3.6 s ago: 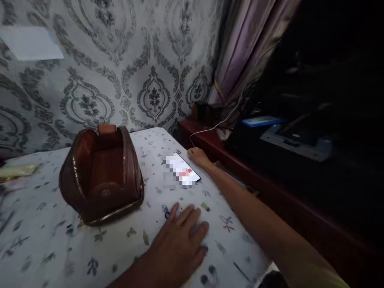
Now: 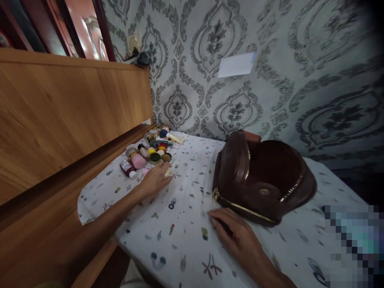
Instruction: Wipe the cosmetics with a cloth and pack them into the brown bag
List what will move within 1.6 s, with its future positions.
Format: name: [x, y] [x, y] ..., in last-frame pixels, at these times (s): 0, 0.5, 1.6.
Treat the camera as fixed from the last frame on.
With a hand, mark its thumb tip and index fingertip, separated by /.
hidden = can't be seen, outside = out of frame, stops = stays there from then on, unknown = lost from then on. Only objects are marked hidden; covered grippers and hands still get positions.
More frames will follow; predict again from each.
small cream-colored jar: [169, 172] [190, 162] hidden
left hand: [171, 176]/[172, 168] [162, 165]/[158, 163] [191, 170]/[189, 170]

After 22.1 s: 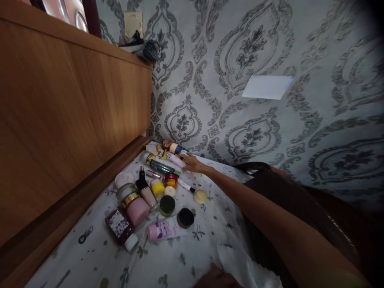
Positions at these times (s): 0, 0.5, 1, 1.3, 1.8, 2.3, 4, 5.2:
right hand: [181, 170]/[178, 155] [163, 169]/[157, 156] [166, 164]/[157, 157] [174, 167]/[169, 163] [194, 199]/[182, 182] [192, 185]/[184, 177] [151, 174]/[141, 177] [164, 171]/[154, 171]

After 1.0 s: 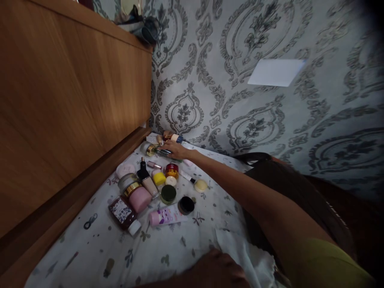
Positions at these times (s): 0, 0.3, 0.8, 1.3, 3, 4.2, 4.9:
right hand: [167, 155]/[158, 148] [175, 158]/[170, 153] [195, 188]/[182, 172] [193, 175]/[184, 167] [153, 165]/[143, 168] [165, 161]/[155, 162] [176, 190]/[166, 180]

